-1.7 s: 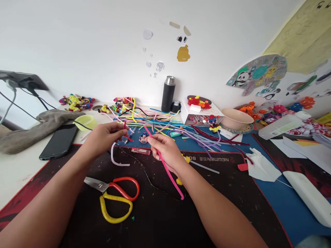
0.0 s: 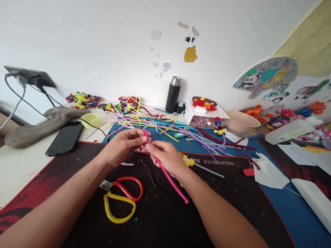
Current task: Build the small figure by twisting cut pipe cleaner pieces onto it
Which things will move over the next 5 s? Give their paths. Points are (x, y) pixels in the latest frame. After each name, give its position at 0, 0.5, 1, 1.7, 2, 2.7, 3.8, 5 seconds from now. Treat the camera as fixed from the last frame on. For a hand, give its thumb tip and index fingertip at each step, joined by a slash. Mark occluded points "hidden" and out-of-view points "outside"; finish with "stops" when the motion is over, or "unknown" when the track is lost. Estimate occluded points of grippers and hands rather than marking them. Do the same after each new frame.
long pink pipe cleaner: (164, 169) (163, 170) (164, 168) (164, 167) (164, 166) (163, 164) (166, 166) (168, 163)
left hand: (150, 139)/(148, 137) (152, 140)/(148, 139) (148, 137)/(145, 136) (148, 135)/(144, 137) (148, 136)/(144, 136) (145, 135)/(140, 135) (149, 138)/(146, 139) (148, 136)/(143, 136)
right hand: (143, 143)/(142, 153) (143, 143)/(143, 153) (146, 140)/(141, 150) (146, 141)/(145, 149) (146, 141)/(146, 149) (146, 141)/(144, 149) (148, 143)/(148, 148) (152, 141)/(152, 146)

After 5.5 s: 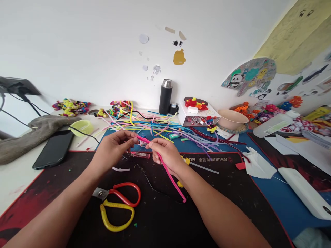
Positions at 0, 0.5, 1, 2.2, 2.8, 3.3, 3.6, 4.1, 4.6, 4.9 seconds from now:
long pink pipe cleaner: (164, 165) (163, 165) (163, 165) (163, 167) (161, 168) (160, 166) (159, 165) (158, 161) (113, 97) (135, 127)
left hand: (144, 139)/(137, 141) (142, 139)/(138, 140) (139, 138)/(137, 139) (142, 138)/(139, 137) (138, 138)/(134, 142) (144, 146)/(140, 145) (141, 145)/(136, 141) (138, 142)/(133, 139) (78, 108)/(73, 113) (105, 115)/(100, 119)
right hand: (147, 144)/(146, 148) (148, 144)/(145, 148) (147, 144)/(145, 149) (145, 146)/(144, 150) (141, 150)/(141, 155) (141, 148)/(142, 153) (141, 148)/(141, 154) (141, 148)/(141, 154) (141, 152)/(142, 159) (119, 201)/(125, 188)

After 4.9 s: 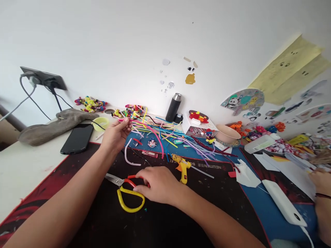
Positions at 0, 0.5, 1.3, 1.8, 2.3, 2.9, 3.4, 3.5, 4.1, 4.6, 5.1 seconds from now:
long pink pipe cleaner: (152, 129) (156, 132) (156, 132) (156, 130) (157, 132) (160, 135) (160, 136) (161, 137) (138, 190) (155, 188) (154, 180)
scissors with red and yellow handles: (127, 187) (124, 186) (139, 191) (153, 178) (148, 173) (147, 174) (147, 178) (153, 176) (176, 159) (164, 153) (158, 148)
left hand: (131, 116)/(127, 118) (139, 123)/(136, 124) (140, 124)/(137, 126) (138, 122)/(134, 124) (142, 126)/(138, 127) (143, 126)/(139, 127) (144, 128)/(140, 129) (144, 128)/(140, 129) (136, 141)/(133, 145) (157, 146)/(152, 148) (154, 142)/(150, 144)
right hand: (133, 187)/(137, 179) (125, 200)/(130, 183) (135, 200)/(132, 188) (154, 181)/(148, 175) (151, 180)/(141, 168) (150, 174)/(142, 170) (140, 178)/(133, 173) (147, 174)/(139, 172) (167, 153)/(165, 155) (156, 149)/(155, 151) (150, 144)/(153, 150)

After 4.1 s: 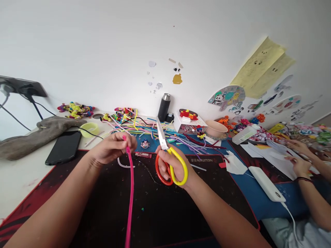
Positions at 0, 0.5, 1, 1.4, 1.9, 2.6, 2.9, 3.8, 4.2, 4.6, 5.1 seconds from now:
long pink pipe cleaner: (132, 189) (150, 186) (149, 179) (151, 175) (155, 180) (154, 179) (154, 177) (155, 176) (154, 176) (153, 174) (152, 171)
scissors with red and yellow handles: (168, 156) (156, 152) (151, 147) (153, 148) (157, 150) (157, 149) (158, 149) (158, 149) stops
left hand: (126, 142)/(124, 146) (149, 145)/(145, 148) (146, 142)/(142, 145) (149, 144)/(144, 148) (146, 141)/(145, 144) (149, 141)/(143, 146) (148, 139)/(141, 144) (151, 142)/(144, 144) (151, 141)/(145, 143) (149, 140)/(146, 142) (150, 140)/(149, 141)
right hand: (158, 151)/(157, 153) (148, 148)/(148, 151) (142, 144)/(145, 150) (144, 146)/(148, 152) (148, 149)/(151, 154) (149, 148)/(155, 155) (150, 146)/(155, 155) (149, 147)/(151, 155) (148, 149)/(149, 155) stops

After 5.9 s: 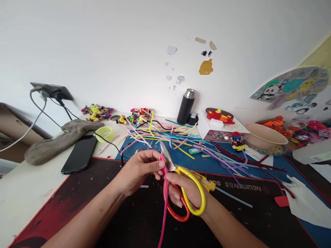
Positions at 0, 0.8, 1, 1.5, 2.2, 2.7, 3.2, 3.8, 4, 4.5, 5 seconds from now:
long pink pipe cleaner: (165, 205) (168, 205) (168, 207) (166, 218) (169, 216) (167, 218) (165, 226) (164, 229) stops
scissors with red and yellow handles: (177, 178) (181, 178) (182, 174) (185, 166) (182, 167) (184, 168) (179, 174) stops
short red pipe cleaner piece: hidden hidden (148, 155) (144, 154) (160, 156) (166, 169) (169, 174) (167, 172) stops
left hand: (169, 163)/(163, 164) (155, 155)/(156, 151) (114, 124)/(113, 123) (141, 152)/(146, 150) (155, 152)/(152, 152) (163, 165)/(156, 163) (170, 167)/(165, 165) (168, 162)/(164, 158) (168, 161)/(165, 158) (167, 161)/(165, 157) (165, 160)/(163, 156)
right hand: (163, 171)/(161, 183) (166, 173)/(169, 180) (169, 169)/(173, 178) (172, 163)/(177, 171) (172, 165)/(178, 174) (171, 166)/(181, 181) (165, 173)/(170, 178) (165, 174)/(170, 181) (167, 174)/(171, 180) (166, 174)/(171, 180) (166, 174)/(174, 183)

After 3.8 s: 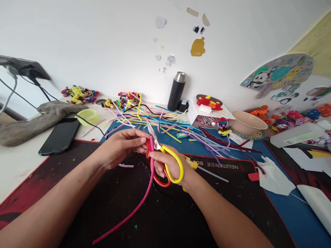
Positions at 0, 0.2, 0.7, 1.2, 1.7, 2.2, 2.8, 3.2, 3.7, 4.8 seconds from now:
long pink pipe cleaner: (143, 199) (143, 199) (142, 200) (141, 197) (141, 195) (141, 196) (142, 196) (142, 195) (142, 193) (144, 188)
short red pipe cleaner piece: (148, 149) (148, 149) (148, 148) (147, 148) (146, 148) (146, 148) (146, 149) (144, 148) (124, 126) (122, 132)
left hand: (150, 140)/(148, 138) (149, 139)/(149, 138) (149, 140)/(149, 137) (146, 138)/(147, 136) (147, 138)/(148, 137) (148, 137)/(149, 137) (147, 136)/(148, 137) (146, 135)/(147, 137) (124, 118)/(120, 124) (120, 132)/(121, 131)

